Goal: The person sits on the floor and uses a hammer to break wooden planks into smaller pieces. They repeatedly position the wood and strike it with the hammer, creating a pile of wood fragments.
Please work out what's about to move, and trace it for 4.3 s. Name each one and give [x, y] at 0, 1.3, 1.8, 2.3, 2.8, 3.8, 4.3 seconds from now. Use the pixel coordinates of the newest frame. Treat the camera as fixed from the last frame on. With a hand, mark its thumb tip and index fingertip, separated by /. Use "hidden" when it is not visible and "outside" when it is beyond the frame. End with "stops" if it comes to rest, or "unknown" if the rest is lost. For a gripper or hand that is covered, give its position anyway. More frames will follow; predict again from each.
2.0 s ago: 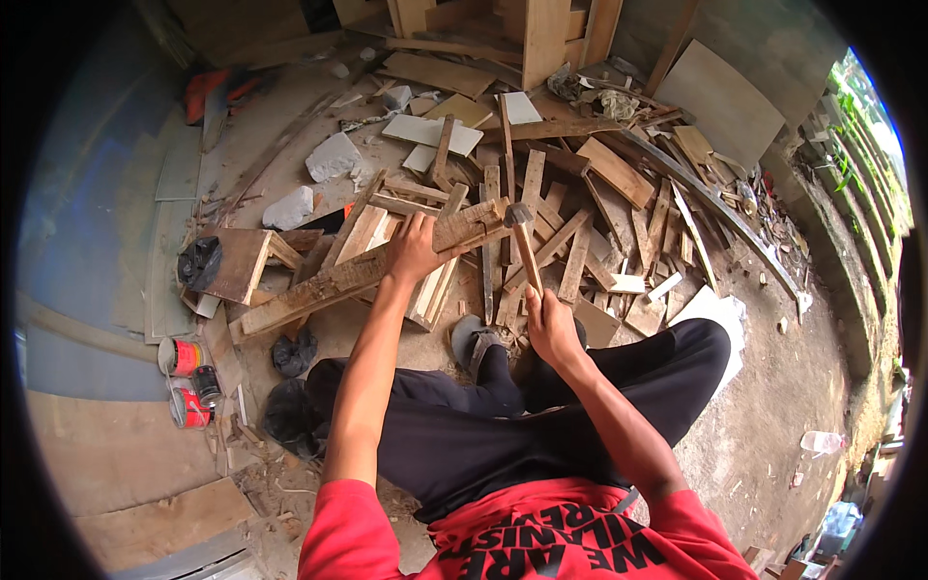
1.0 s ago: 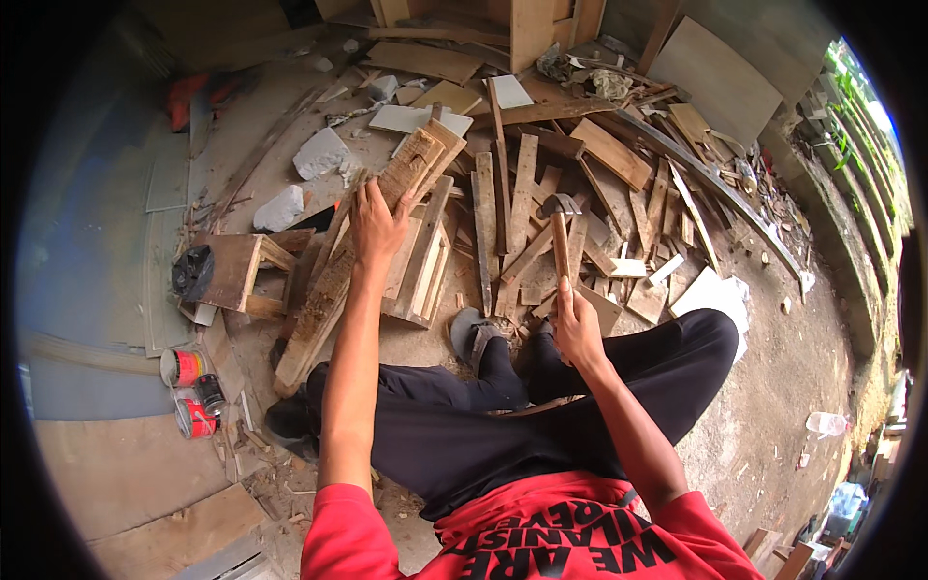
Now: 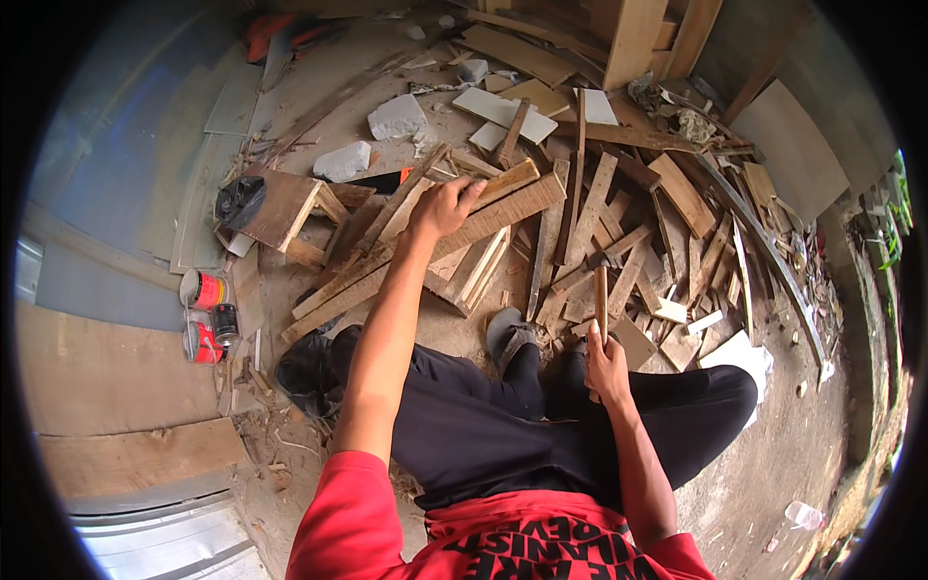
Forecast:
claw hammer with wooden handle: [602, 302] [616, 279] [756, 198] [626, 255] [591, 288] [615, 276] [621, 269]
pair of long planks nailed together: [420, 244] [429, 262] [428, 276] [426, 286] [430, 326] [450, 316] [435, 324]
left hand: [483, 184]/[473, 191] [514, 241]/[477, 204] [520, 255]/[477, 216] [493, 279]/[464, 244] [516, 332]/[493, 295] [357, 318]/[357, 320] [397, 326]/[421, 323]
right hand: [594, 324]/[592, 353] [598, 323]/[600, 334] [655, 298]/[647, 299] [607, 298]/[619, 314] [570, 299]/[576, 326] [582, 283]/[583, 307] [588, 287]/[592, 300]

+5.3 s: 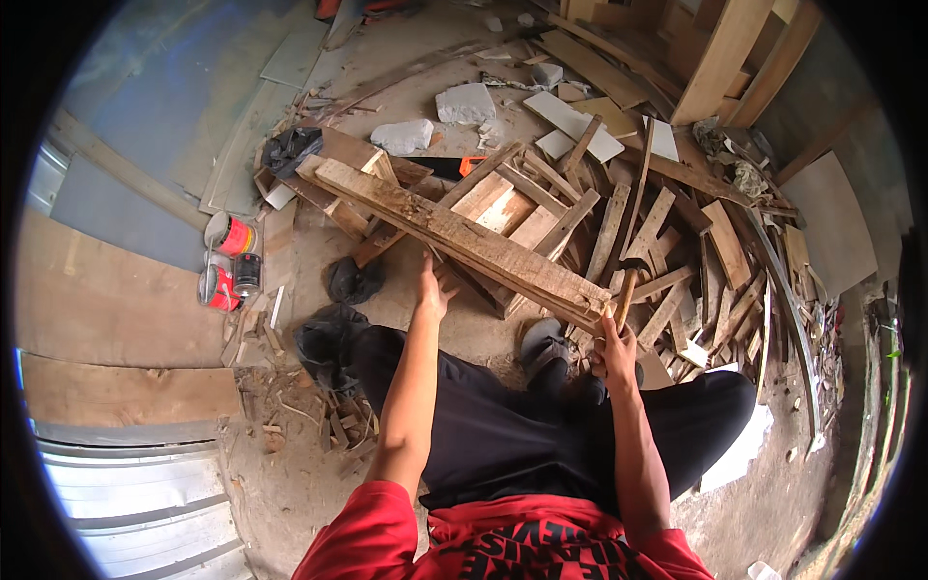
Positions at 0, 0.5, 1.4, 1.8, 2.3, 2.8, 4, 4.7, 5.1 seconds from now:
claw hammer with wooden handle: [625, 297] [631, 291] [653, 289] [653, 291] [677, 317] [734, 311] [667, 319] [678, 328] [618, 331]
pair of long planks nailed together: [457, 238] [461, 231] [477, 229] [484, 232] [488, 230] [490, 225] [467, 214] [452, 229] [447, 231]
left hand: [426, 251]/[437, 261] [480, 264]/[487, 261] [471, 263]/[478, 257] [472, 266]/[458, 260] [592, 298]/[579, 252] [605, 284]/[582, 239] [587, 264]/[561, 219] [559, 291]/[536, 251] [559, 297]/[540, 250]
right hand: [610, 308]/[607, 326] [610, 300]/[607, 313] [626, 299]/[622, 309] [627, 294]/[618, 305] [640, 345]/[628, 358] [689, 343]/[665, 357] [646, 350]/[633, 367] [655, 362]/[634, 385] [599, 362]/[588, 384]

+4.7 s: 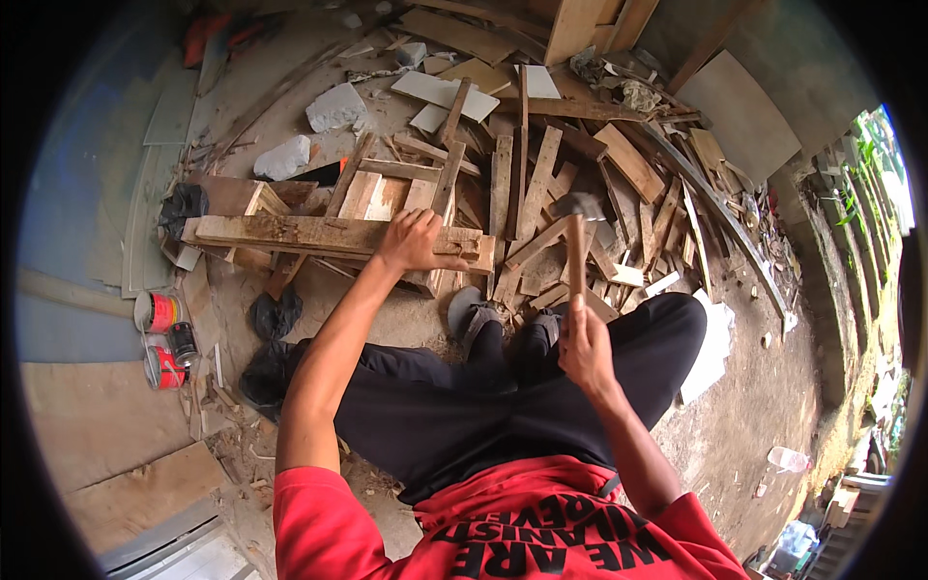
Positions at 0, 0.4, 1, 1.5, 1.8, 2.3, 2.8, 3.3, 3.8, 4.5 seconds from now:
claw hammer with wooden handle: [577, 264] [520, 286] [625, 210] [606, 241] [582, 253] [607, 261] [596, 280] stops
pair of long planks nailed together: [339, 239] [335, 243] [358, 191] [348, 218] [349, 253] [350, 249] [347, 251] [328, 248] [326, 247] [335, 219]
left hand: [462, 264]/[428, 232] [464, 269]/[431, 231] [470, 198]/[428, 168] [470, 228]/[434, 194] [461, 275]/[429, 244] [442, 284]/[427, 240] [428, 284]/[410, 239] [435, 279]/[405, 235] [323, 287]/[321, 287] [389, 244]/[372, 258]
right hand: [575, 303]/[564, 332] [522, 321]/[521, 345] [616, 274]/[598, 277] [584, 274]/[585, 293] [565, 272]/[572, 286] [587, 278]/[594, 273] [488, 275]/[503, 269] [495, 216]/[484, 238] [480, 223]/[471, 240] [501, 237]/[481, 249]

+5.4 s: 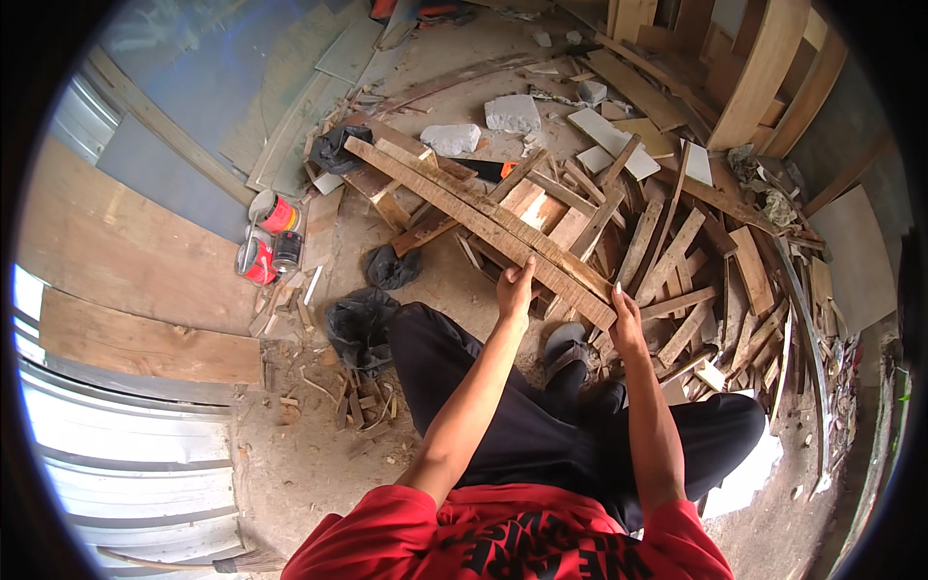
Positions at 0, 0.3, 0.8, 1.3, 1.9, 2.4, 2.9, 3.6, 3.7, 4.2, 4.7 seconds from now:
pair of long planks nailed together: [486, 222] [486, 226] [488, 219] [497, 213] [491, 215] [492, 217] [491, 221] [493, 218] [492, 218] [500, 224] [504, 227]
left hand: [531, 258]/[524, 274] [535, 258]/[526, 271] [543, 261]/[530, 265] [551, 246]/[541, 254] [540, 252]/[541, 253] [540, 251]/[539, 253] [538, 254]/[538, 253] [539, 253]/[537, 253] [538, 254]/[536, 254] [544, 256]/[516, 223] [589, 295]/[596, 249]
right hand: [619, 287]/[603, 287] [619, 286]/[603, 286] [625, 280]/[607, 280] [627, 271]/[601, 272] [631, 264]/[612, 265] [629, 265]/[613, 267] [628, 266]/[610, 268] [628, 266]/[611, 268] [627, 266]/[611, 268] [616, 283]/[625, 266] [683, 349]/[684, 366]

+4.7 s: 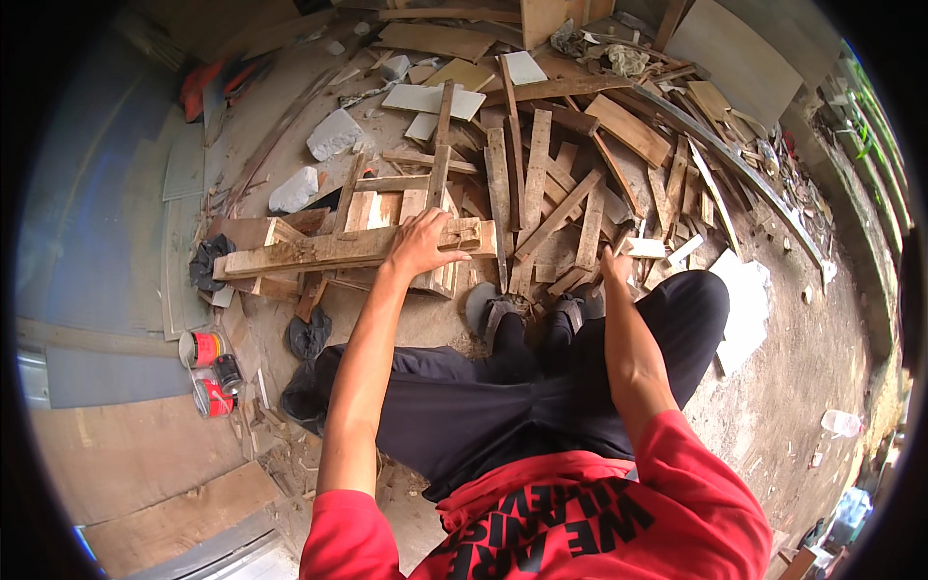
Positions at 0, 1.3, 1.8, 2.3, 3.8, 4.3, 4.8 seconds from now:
claw hammer with wooden handle: [616, 252] [527, 281] [511, 253] [524, 260] [531, 270] [551, 278] [553, 283]
pair of long planks nailed together: [355, 249] [356, 248] [345, 227] [345, 251] [356, 258] [330, 293] [347, 305]
left hand: [467, 256]/[450, 211] [443, 256]/[410, 212] [426, 237]/[389, 199] [432, 258]/[398, 219] [452, 267]/[418, 226] [454, 236]/[428, 218] [446, 338]/[448, 289]
right hand: [606, 241]/[620, 254] [527, 323]/[535, 335] [546, 290]/[553, 293] [540, 304]/[552, 323] [557, 297]/[564, 326] [568, 317]/[569, 338] [572, 312]/[572, 342]

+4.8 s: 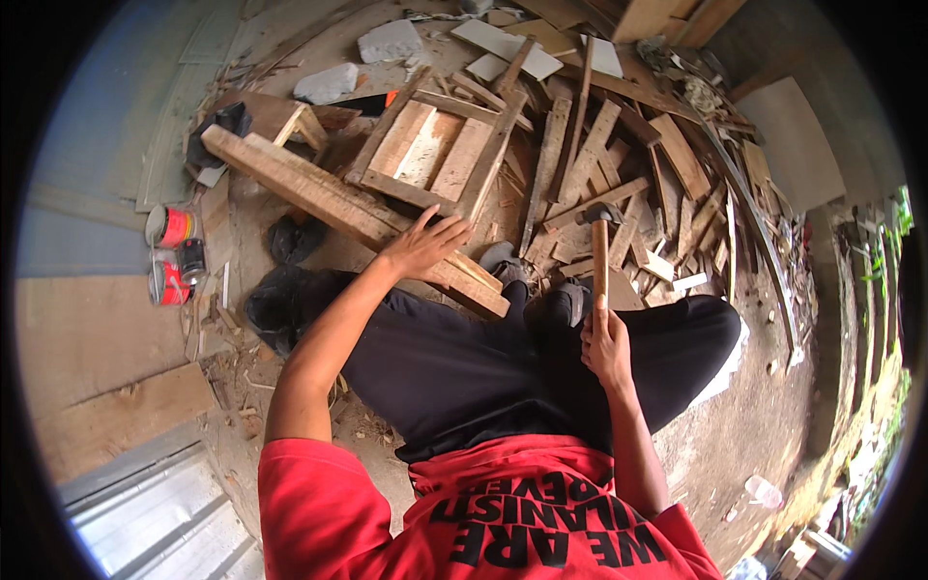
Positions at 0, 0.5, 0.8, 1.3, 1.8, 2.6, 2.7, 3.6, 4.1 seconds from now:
claw hammer with wooden handle: [600, 268] [596, 268] [604, 266] [636, 250] [644, 288] [621, 282] [627, 282] [634, 275] [635, 278]
pair of long planks nailed together: [355, 217] [354, 222] [379, 224] [440, 253] [447, 272] [418, 273] [426, 271] [437, 265] [435, 268]
crate-like wooden stool frame: [438, 152] [438, 152] [438, 152] [438, 152] [438, 152] [418, 156] [426, 150] outside outside
left hand: [449, 284]/[472, 234] [426, 285]/[460, 257] [433, 274]/[467, 247] [474, 275]/[508, 240] [488, 221]/[449, 185] [429, 174]/[423, 181] [427, 172]/[421, 177] [533, 80]/[528, 75] [483, 255]/[456, 257]
right hand: [603, 301]/[590, 329] [588, 302]/[572, 330] [578, 303]/[582, 328] [590, 273]/[595, 281] [602, 293]/[609, 309] [597, 295]/[600, 303] stops

